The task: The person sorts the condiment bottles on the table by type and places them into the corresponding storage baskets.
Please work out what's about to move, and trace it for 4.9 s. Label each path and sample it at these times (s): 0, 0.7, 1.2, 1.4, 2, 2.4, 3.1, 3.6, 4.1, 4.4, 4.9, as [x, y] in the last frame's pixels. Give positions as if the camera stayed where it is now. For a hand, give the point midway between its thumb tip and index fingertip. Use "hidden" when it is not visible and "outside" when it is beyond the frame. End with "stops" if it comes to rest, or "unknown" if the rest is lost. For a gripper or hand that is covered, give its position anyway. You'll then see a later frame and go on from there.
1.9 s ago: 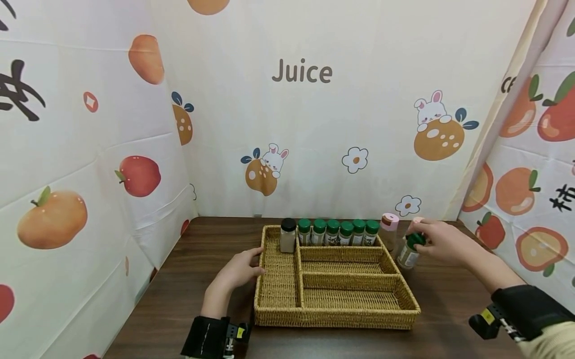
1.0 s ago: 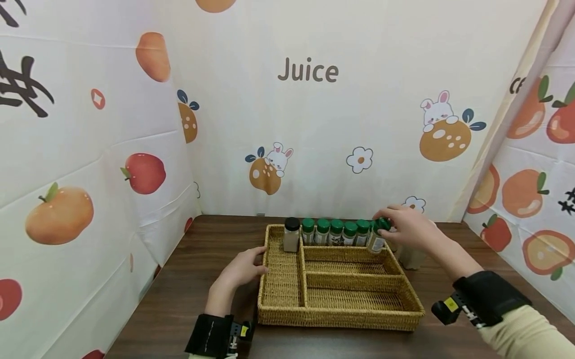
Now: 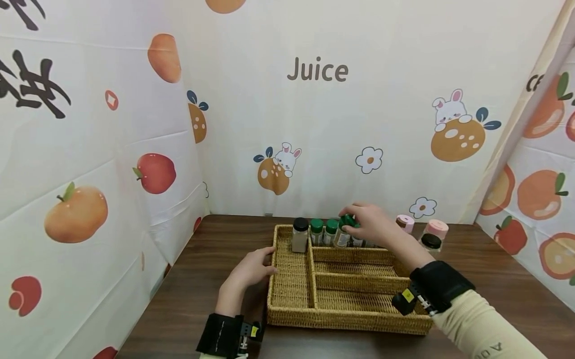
green-capped spice bottle: [344, 231] [330, 230] [328, 234] stops
right hand: [343, 225] [326, 222] [325, 228] [325, 231] [331, 234] [352, 232] [385, 234] [405, 235] [420, 237] [425, 241] [426, 240]

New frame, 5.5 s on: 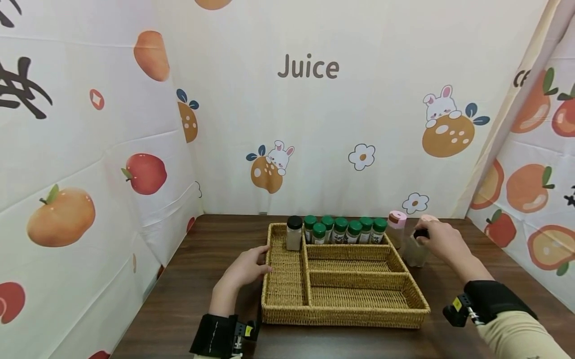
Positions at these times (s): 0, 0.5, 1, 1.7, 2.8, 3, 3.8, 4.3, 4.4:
black-capped square spice bottle: [415, 248] [415, 248] [415, 248] [415, 248] [423, 255] [424, 255] [426, 245] [419, 240] [415, 239]
right hand: [419, 237] [419, 239] [418, 241] [418, 241] [422, 243] [423, 244] [422, 231] [415, 225] [413, 225]

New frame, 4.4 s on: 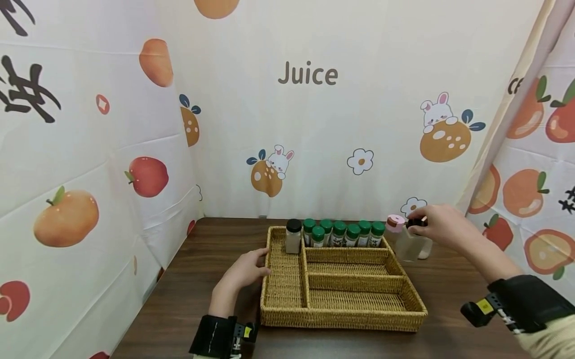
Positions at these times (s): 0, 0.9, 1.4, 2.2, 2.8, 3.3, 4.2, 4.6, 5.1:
black-capped square spice bottle: [410, 241] [375, 242] [354, 240] [322, 239] [302, 239] [294, 241] [292, 249] stops
right hand: [410, 228] [372, 229] [353, 228] [319, 226] [296, 227] [291, 231] [287, 238] stops

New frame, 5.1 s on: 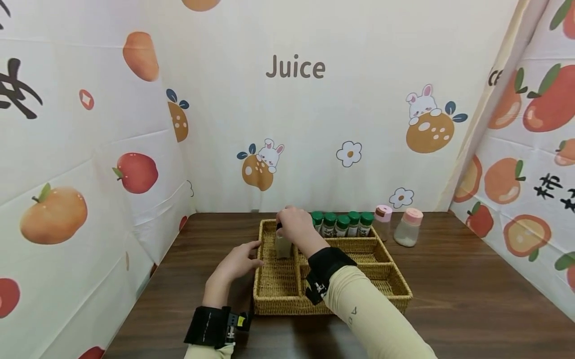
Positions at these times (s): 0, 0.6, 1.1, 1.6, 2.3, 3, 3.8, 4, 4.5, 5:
right hand: [276, 231] [283, 228] [304, 220] [326, 214] [356, 208] [395, 207] [415, 213] stops

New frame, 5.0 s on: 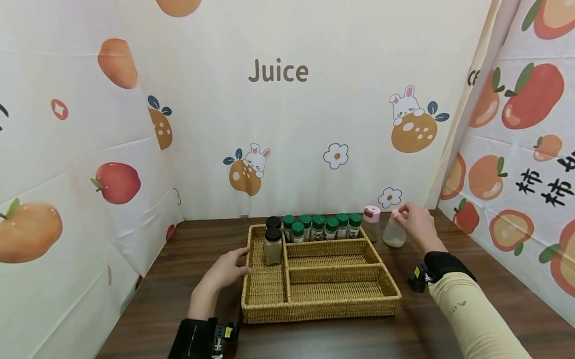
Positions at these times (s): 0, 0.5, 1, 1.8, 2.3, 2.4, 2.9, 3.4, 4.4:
rounded glass jar with peach-pink lid: [394, 230] [395, 231] [395, 233] [392, 233] [392, 226] [392, 225] [386, 222] [376, 226] [330, 235]
right hand: [400, 215] [400, 217] [400, 219] [393, 218] [396, 210] [395, 210] [390, 207] [379, 210] [329, 220]

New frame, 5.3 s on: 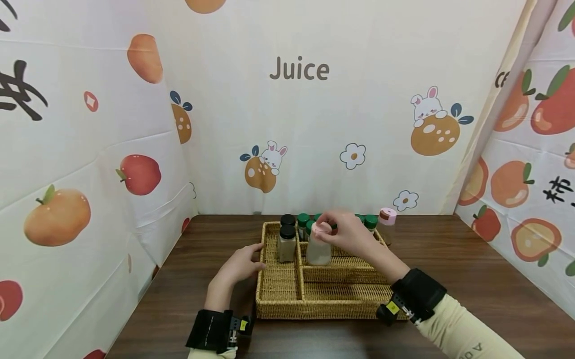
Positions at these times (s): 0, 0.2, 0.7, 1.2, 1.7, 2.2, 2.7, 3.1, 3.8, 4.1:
right hand: [315, 233] [314, 234] [309, 242] [308, 243] [311, 241] [318, 239] [333, 229] [354, 220] [386, 218] [392, 222]

